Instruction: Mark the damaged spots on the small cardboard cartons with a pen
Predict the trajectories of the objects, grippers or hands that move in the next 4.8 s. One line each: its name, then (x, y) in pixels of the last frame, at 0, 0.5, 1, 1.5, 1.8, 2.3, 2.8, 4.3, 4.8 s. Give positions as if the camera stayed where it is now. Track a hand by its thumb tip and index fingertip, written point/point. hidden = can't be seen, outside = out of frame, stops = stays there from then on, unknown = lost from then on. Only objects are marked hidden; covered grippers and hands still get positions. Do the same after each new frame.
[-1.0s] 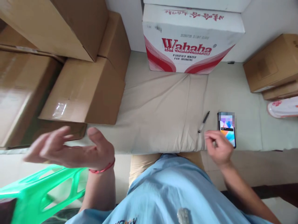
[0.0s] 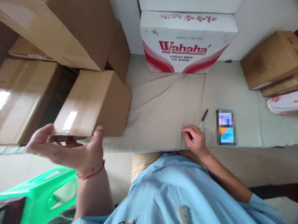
small brown carton with a scuffed corner: (93, 105) (157, 130) (172, 124) (169, 126) (176, 122) (167, 122) (173, 120) (172, 122) (158, 125)
left hand: (104, 129)/(52, 128) (128, 132)/(125, 125) (136, 131)/(135, 122) (141, 148)/(129, 123) (149, 155)/(131, 120) (136, 145)/(135, 121) (148, 149)/(125, 127) (144, 146)/(132, 136) (130, 148)/(133, 149)
right hand: (187, 132)/(182, 132) (203, 129)/(198, 115) (204, 123)/(198, 122) (204, 130)/(200, 122) (206, 130)/(203, 120) (187, 161)/(193, 145) (206, 129)/(200, 121) unknown

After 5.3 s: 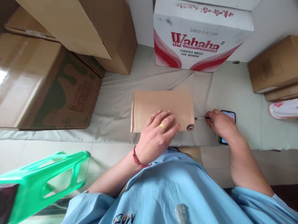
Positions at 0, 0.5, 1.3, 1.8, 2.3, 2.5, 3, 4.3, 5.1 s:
pen with a black grip: (205, 118) (240, 101) (219, 106) (217, 119) (217, 120) (215, 120) (217, 119) (216, 125) (213, 128)
left hand: (175, 131)/(181, 127) (169, 126)/(184, 122) (172, 126)/(184, 122) stops
right hand: (207, 119)/(205, 118) (231, 109)/(232, 110) (204, 120)/(204, 120) (199, 124)/(196, 123) (198, 125)/(196, 123) (197, 125)/(194, 124) (200, 123)/(198, 122) (201, 125)/(198, 126) (197, 128)/(195, 127)

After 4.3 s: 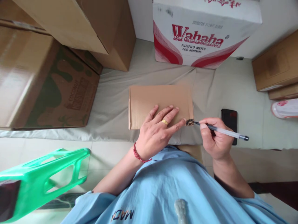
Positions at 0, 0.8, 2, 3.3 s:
pen with a black grip: (221, 130) (218, 132) (204, 126) (199, 123)
right hand: (202, 124)/(199, 125) (198, 128)/(196, 127) (206, 125)/(200, 117) (219, 134)/(233, 131)

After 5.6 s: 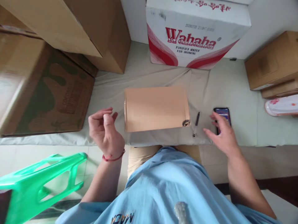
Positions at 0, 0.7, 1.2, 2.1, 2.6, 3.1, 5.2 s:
small brown carton with a scuffed corner: (156, 109) (169, 129) (165, 125) (251, 85) (257, 57) (254, 58) (262, 62)
left hand: (152, 126)/(150, 111) (129, 143)/(138, 151) (131, 143)/(131, 128) (146, 121)/(147, 121) stops
right hand: (204, 128)/(210, 113) (207, 114)/(203, 105) (188, 140)/(193, 97) (257, 103)/outside (251, 79)/outside (247, 81)/(289, 69) (178, 130)/(176, 129)

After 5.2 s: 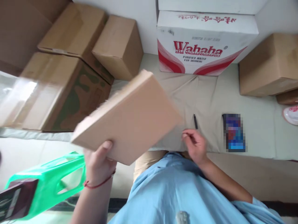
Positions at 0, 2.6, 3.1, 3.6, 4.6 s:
small brown carton with a torn end: hidden (139, 146) (160, 125) (163, 125) (148, 136)
right hand: (184, 135)/(181, 134) (190, 167)/(179, 167) (203, 133)/(206, 121) (211, 133)/(207, 124) (195, 166)/(179, 160)

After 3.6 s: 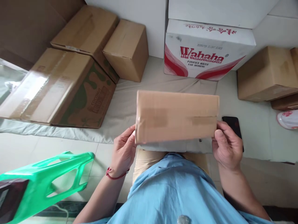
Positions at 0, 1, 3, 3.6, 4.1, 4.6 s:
small brown carton with a torn end: (177, 118) (170, 125) (175, 112) (185, 111) (186, 114) (184, 113)
pen with a black grip: hidden hidden hidden (225, 125) (215, 64) (201, 56)
left hand: (138, 132)/(142, 130) (142, 125)/(145, 129) (166, 122)/(136, 98) (159, 111)/(171, 102) (158, 108)/(167, 93) (158, 112)/(169, 99)
right hand: (215, 131)/(210, 123) (201, 161)/(190, 152) (200, 127)/(201, 124) (224, 119)/(221, 113) (179, 69)/(177, 67) (174, 77)/(177, 81)

